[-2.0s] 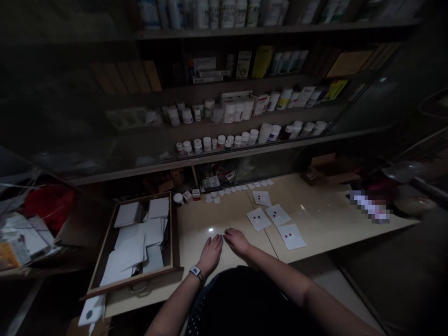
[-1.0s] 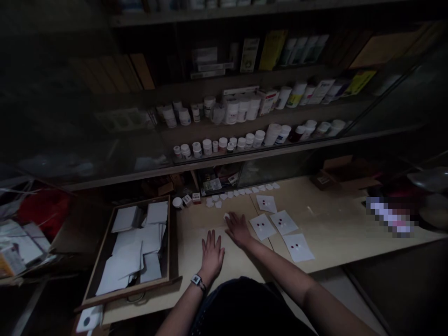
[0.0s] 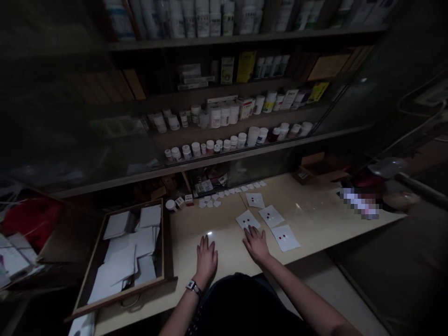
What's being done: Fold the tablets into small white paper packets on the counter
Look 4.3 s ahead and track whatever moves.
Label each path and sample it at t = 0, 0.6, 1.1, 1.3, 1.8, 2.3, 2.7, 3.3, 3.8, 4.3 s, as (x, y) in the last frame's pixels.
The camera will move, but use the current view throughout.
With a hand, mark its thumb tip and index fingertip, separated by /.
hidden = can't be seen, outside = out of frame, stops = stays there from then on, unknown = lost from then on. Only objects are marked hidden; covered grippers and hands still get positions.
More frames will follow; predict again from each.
white paper square with tablets: (248, 222) (218, 242) (217, 241) (217, 242) (215, 240) (216, 242) (216, 243) (215, 243) (216, 239) (217, 239)
left hand: (213, 252)/(214, 244) (212, 258)/(215, 256) (215, 258)/(217, 245) (213, 258)/(217, 249) (213, 258)/(217, 250) (221, 260)/(220, 257) (218, 261)/(219, 262) (217, 259)/(219, 259) (213, 245)/(215, 242) (212, 244)/(213, 238)
right hand: (245, 239)/(243, 230) (222, 263)/(217, 252) (221, 254)/(218, 250) (221, 251)/(217, 248) (217, 250)/(213, 246) (223, 244)/(222, 246) (221, 245)/(220, 245) (222, 247)/(217, 247) (223, 244)/(223, 247) (223, 242)/(223, 245)

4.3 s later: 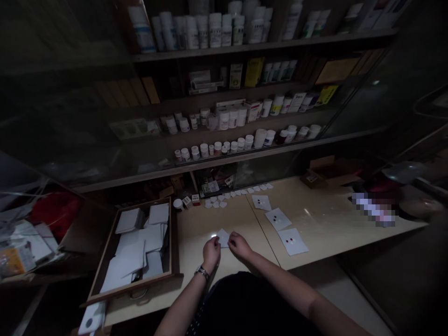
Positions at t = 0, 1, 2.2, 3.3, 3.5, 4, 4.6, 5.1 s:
left hand: (217, 244)/(219, 238) (225, 257)/(226, 243) (229, 258)/(226, 243) (223, 265)/(226, 255) (223, 260)/(226, 257) stops
right hand: (229, 243)/(229, 246) (228, 238)/(227, 239) (231, 256)/(225, 246) stops

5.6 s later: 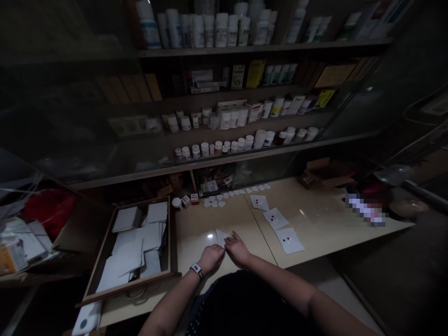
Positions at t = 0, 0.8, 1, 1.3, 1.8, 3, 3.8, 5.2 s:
left hand: (222, 255)/(223, 255) (220, 242)/(220, 247) (219, 244)/(220, 248) (219, 243)/(219, 246) (221, 248)/(224, 239) (218, 240)/(218, 239) (217, 238)/(219, 239) (220, 251)/(224, 249)
right hand: (226, 248)/(225, 251) (226, 244)/(224, 245) (226, 243)/(224, 245) (227, 244)/(225, 245) (225, 240)/(224, 243) (229, 249)/(222, 241) (222, 236)/(222, 236) (224, 243)/(221, 242)

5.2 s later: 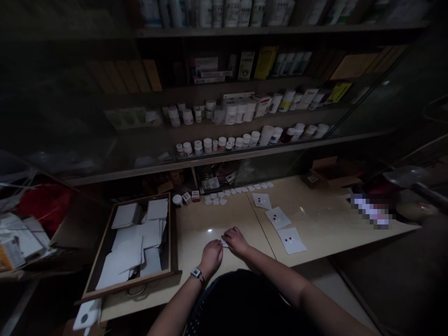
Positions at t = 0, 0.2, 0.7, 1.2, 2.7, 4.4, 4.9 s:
left hand: (220, 249)/(225, 247) (222, 259)/(223, 247) (224, 261)/(224, 246) (222, 261)/(223, 245) (220, 242)/(219, 237) (221, 235)/(219, 236) (223, 236)/(221, 235)

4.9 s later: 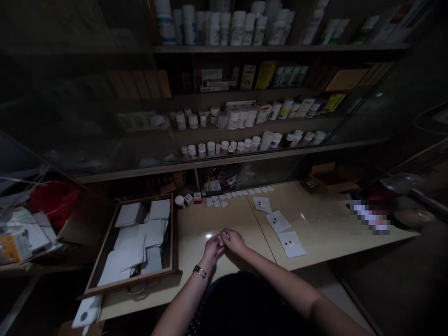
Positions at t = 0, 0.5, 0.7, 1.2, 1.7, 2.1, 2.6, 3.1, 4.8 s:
white paper square with tablets: (221, 242) (222, 239) (221, 239) (219, 239) (220, 246) (224, 235) (222, 233) (221, 233) (225, 234)

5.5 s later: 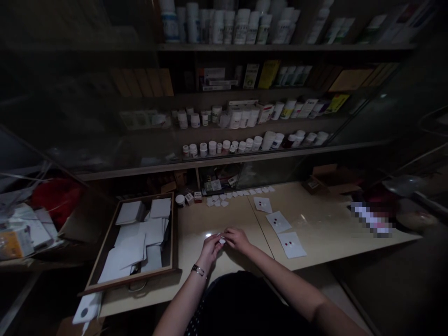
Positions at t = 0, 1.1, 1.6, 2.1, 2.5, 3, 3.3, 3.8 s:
left hand: (223, 234)/(220, 235) (223, 237)/(218, 237) (220, 233)/(217, 239) (222, 236)/(217, 233) (219, 240)/(221, 236) (218, 244)/(222, 243) (218, 253)/(223, 241) (222, 252)/(224, 250)

